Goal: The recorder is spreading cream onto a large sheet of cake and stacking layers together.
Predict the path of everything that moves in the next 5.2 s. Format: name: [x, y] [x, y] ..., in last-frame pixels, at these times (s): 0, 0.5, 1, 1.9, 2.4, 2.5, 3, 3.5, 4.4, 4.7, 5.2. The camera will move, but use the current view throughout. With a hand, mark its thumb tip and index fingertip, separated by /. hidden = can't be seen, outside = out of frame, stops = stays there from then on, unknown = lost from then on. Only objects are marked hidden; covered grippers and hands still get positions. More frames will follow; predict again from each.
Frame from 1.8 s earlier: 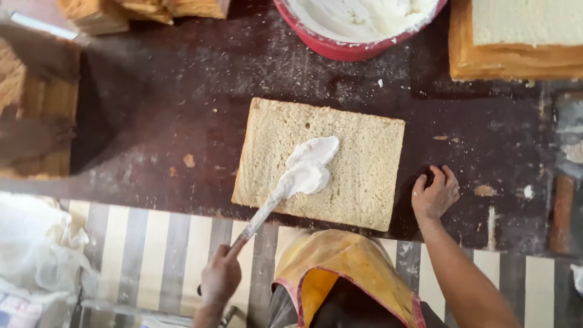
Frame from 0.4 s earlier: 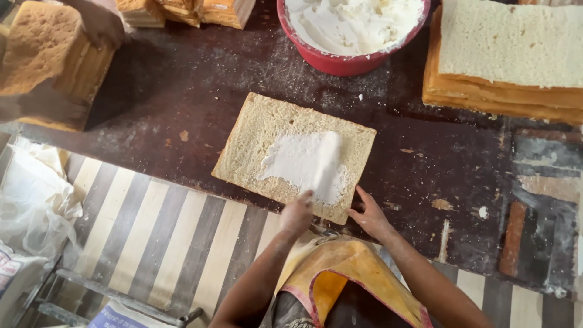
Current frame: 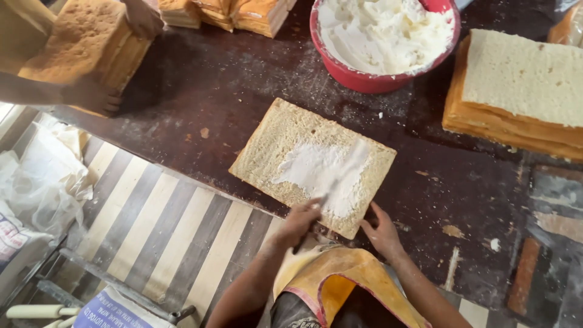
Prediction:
long icing spatula with black handle: [330, 190] [273, 162] [292, 176] [247, 134] [248, 154] [263, 177] [257, 185] [270, 184] [236, 159] [303, 201] [278, 172]
left hand: [320, 213]/[323, 199] [261, 185]/[264, 174] [278, 192]/[284, 184] [226, 149]/[237, 143] [232, 169]/[237, 163] [242, 193]/[249, 193] [233, 208]/[243, 197] [246, 206]/[255, 194] [226, 179]/[230, 168] [280, 214]/[286, 211] [266, 191]/[269, 184]
right hand: [357, 222]/[369, 201] [374, 214]/[376, 205] [370, 214]/[373, 209] [363, 220]/[370, 214] [363, 218]/[368, 212] [361, 217]/[367, 210] [359, 213]/[363, 204] [356, 206]/[361, 199] [356, 217]/[365, 209] [355, 214]/[369, 204] [359, 216]/[369, 206]

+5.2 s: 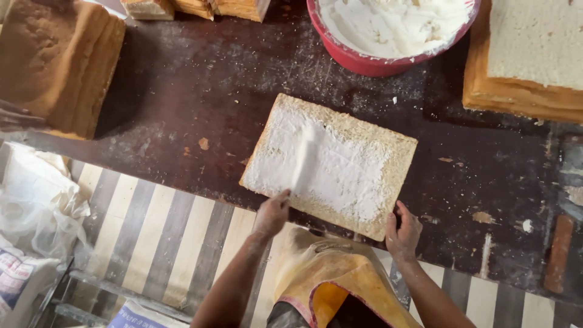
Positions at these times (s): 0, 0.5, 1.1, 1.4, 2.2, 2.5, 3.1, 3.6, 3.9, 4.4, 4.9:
long icing spatula with black handle: [297, 177] [360, 206] [372, 206] [400, 193] [397, 185] [329, 167] [371, 197] [297, 146] [282, 140] [282, 141] [289, 161]
left hand: [287, 200]/[288, 190] [343, 233]/[344, 221] [365, 234]/[363, 222] [381, 225]/[380, 211] [386, 213]/[385, 199] [328, 196]/[325, 184] [353, 219]/[358, 204] [284, 176]/[289, 158] [275, 164]/[274, 154] [259, 161]/[271, 147] [282, 186]/[283, 176]
right hand: [390, 213]/[399, 201] [388, 214]/[391, 202] [391, 210]/[401, 179] [387, 212]/[397, 181] [387, 202]/[406, 160] [388, 201]/[406, 158] [386, 201]/[404, 158] [396, 205]/[404, 162] [398, 206]/[406, 163] [395, 207]/[405, 166] [393, 207]/[405, 165]

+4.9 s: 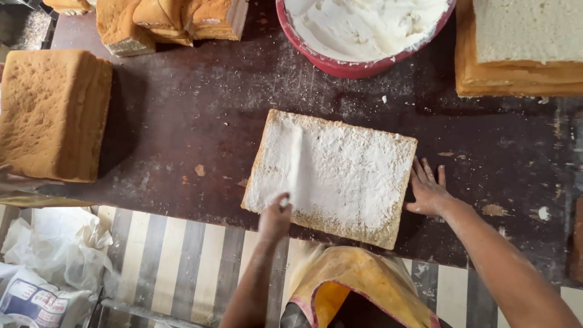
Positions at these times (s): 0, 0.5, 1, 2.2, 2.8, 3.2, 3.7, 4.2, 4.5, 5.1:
long icing spatula with black handle: [291, 178] [373, 198] [376, 220] [357, 210] [313, 237] [258, 236] [273, 221] [339, 244] [353, 255] [353, 241]
left hand: [289, 205]/[288, 194] [366, 219]/[365, 205] [369, 251]/[366, 237] [354, 238]/[349, 230] [305, 275]/[306, 260] [260, 269]/[256, 255] [264, 242]/[266, 234] [314, 268]/[317, 259] [326, 274]/[332, 263] [326, 264]/[330, 252]
right hand: [405, 207]/[411, 162] [399, 204]/[406, 158] [391, 200]/[400, 155] [399, 236]/[390, 225] [395, 227]/[387, 221] [400, 227]/[393, 224] [398, 228]/[396, 219] [391, 231]/[396, 216] [402, 244]/[401, 232] [402, 229]/[402, 215]

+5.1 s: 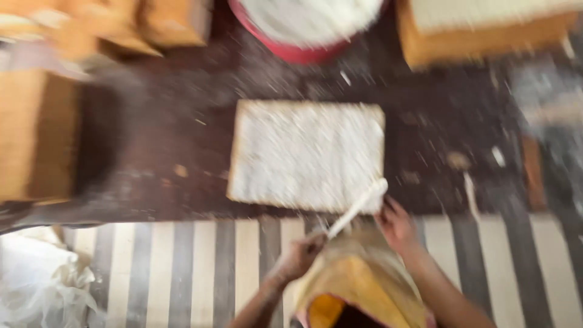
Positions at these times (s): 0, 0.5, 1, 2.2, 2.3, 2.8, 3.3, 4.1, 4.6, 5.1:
long icing spatula with black handle: [343, 220] [322, 194] [301, 191] [219, 173] [214, 158] [237, 189] [266, 193] [309, 156] [279, 164] [362, 175]
left hand: [321, 247]/[323, 235] [306, 222]/[312, 215] [296, 220]/[297, 212] [202, 198]/[212, 181] [197, 182]/[206, 168] [231, 216]/[232, 206] [255, 220]/[259, 209] [316, 211]/[307, 187] [283, 191]/[275, 178] [360, 202]/[356, 186]
right hand: [386, 208]/[385, 196] [377, 195]/[375, 180] [378, 202]/[375, 193] [378, 205]/[376, 197] [379, 207]/[377, 200] [379, 204]/[378, 195] [378, 200]/[376, 192] [375, 200]/[373, 192] [373, 197]/[376, 166] [367, 193]/[364, 168]

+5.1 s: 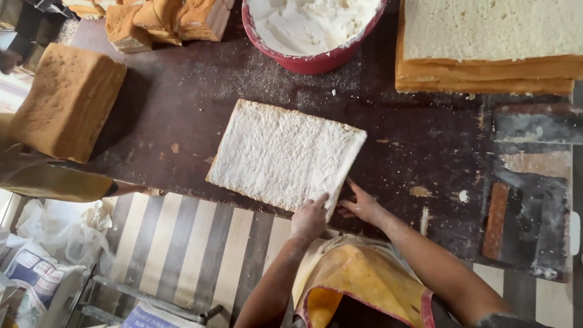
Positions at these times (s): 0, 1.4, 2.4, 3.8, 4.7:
long icing spatula with black handle: [334, 184] [239, 210] [329, 193] [254, 78] [288, 48]
left hand: [325, 211]/[327, 194] [221, 249]/[229, 230] [317, 225]/[321, 206] [231, 119]/[231, 98] [372, 117]/[373, 106]
right hand: [343, 203]/[348, 178] [395, 195]/[392, 187] [395, 200]/[393, 195] [411, 206]/[414, 201] [549, 141]/[572, 133]

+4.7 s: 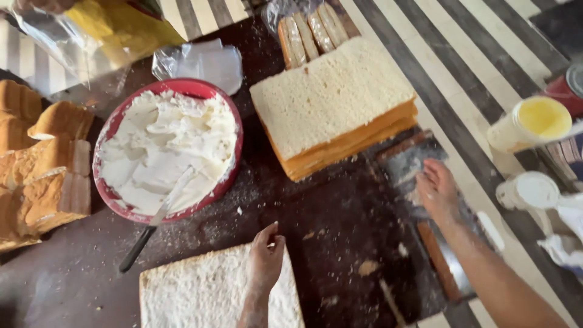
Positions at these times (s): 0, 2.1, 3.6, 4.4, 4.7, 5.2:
cake sheet with one golden side: [332, 97] [344, 319] outside outside outside outside
left hand: [281, 237]/[275, 224] outside outside outside outside outside
right hand: [419, 177]/[428, 163] [451, 202]/[431, 203] [251, 260]/[253, 250] [142, 264]/[144, 259] [146, 269]/[147, 265] [138, 295]/[133, 295]

